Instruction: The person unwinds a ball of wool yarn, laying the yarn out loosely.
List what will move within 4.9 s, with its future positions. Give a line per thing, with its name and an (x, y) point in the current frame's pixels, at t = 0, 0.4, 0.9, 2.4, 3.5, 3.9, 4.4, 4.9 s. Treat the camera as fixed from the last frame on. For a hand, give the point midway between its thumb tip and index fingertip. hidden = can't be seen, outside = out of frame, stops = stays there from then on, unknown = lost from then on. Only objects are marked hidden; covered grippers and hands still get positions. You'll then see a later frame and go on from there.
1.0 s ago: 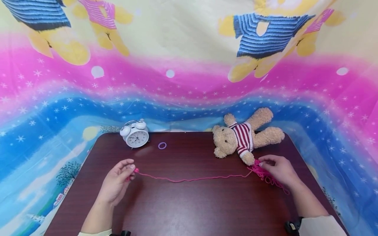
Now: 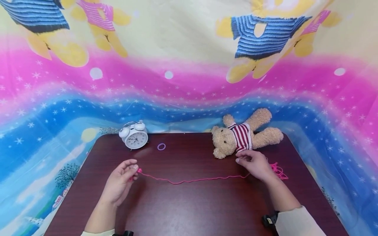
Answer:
pink wool yarn: (275, 171) (272, 171) (268, 172) stops
left hand: (135, 164) (137, 164) (140, 163) (154, 163) (157, 162) (156, 162) stops
right hand: (234, 157) (225, 158) (210, 160) (168, 173) (165, 173) (167, 171) (172, 169) (180, 167)

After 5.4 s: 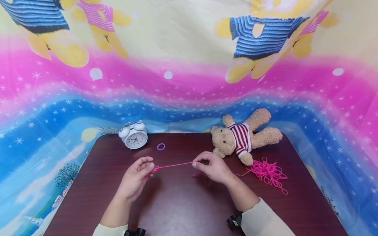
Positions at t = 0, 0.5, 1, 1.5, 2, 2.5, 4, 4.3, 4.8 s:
pink wool yarn: (266, 172) (266, 172) (266, 172) (269, 171) (273, 170) (258, 173) (264, 172) stops
left hand: (151, 162) (150, 163) (148, 164) (146, 164) (143, 164) (141, 164) (135, 165) stops
right hand: (190, 164) (198, 162) (208, 162) (218, 160) (231, 158) (246, 157) (278, 160) (279, 162) (273, 168)

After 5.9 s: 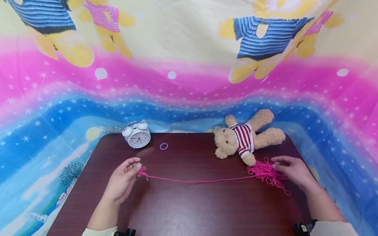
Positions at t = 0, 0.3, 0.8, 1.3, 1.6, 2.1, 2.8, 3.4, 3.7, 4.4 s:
pink wool yarn: (266, 172) (264, 172) (260, 173) (276, 171) (271, 171) stops
left hand: (139, 163) (139, 163) (140, 162) (142, 161) (142, 162) (144, 162) (146, 160) stops
right hand: (268, 162) (261, 160) (247, 159) (233, 159) (224, 160) (208, 162) (186, 170) (167, 176) (160, 178) (158, 179)

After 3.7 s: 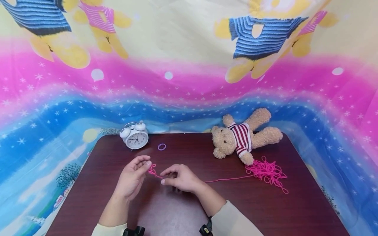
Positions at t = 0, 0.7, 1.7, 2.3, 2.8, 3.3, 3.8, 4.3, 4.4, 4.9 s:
left hand: (148, 160) (146, 160) (144, 162) (143, 162) (143, 162) (144, 163) (142, 162) (138, 161) stops
right hand: (158, 179) (156, 180) (172, 171) (184, 166) (188, 164) stops

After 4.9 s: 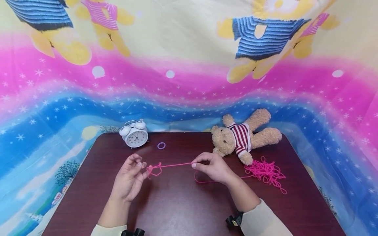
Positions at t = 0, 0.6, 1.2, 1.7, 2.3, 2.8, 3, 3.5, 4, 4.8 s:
pink wool yarn: (265, 170) (265, 170) (264, 171) (265, 172) (266, 171) (272, 170) (254, 172) (262, 171) (264, 170) (265, 171)
left hand: (138, 160) (142, 162) (155, 162) (173, 174) (161, 172) (155, 171) (156, 170) (159, 169) (167, 169) (196, 169)
right hand: (190, 165) (189, 166) (179, 165) (178, 167) (202, 161) (226, 158) (236, 157) (258, 157) (276, 158) (299, 157)

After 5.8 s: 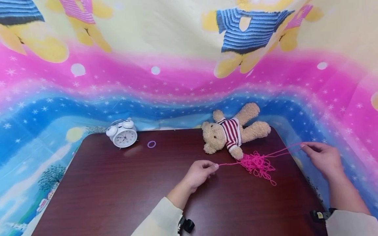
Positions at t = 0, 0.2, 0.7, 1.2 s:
left hand: (215, 167) (221, 168) (231, 169) (234, 169)
right hand: (297, 145) (287, 148) (264, 154) (251, 163)

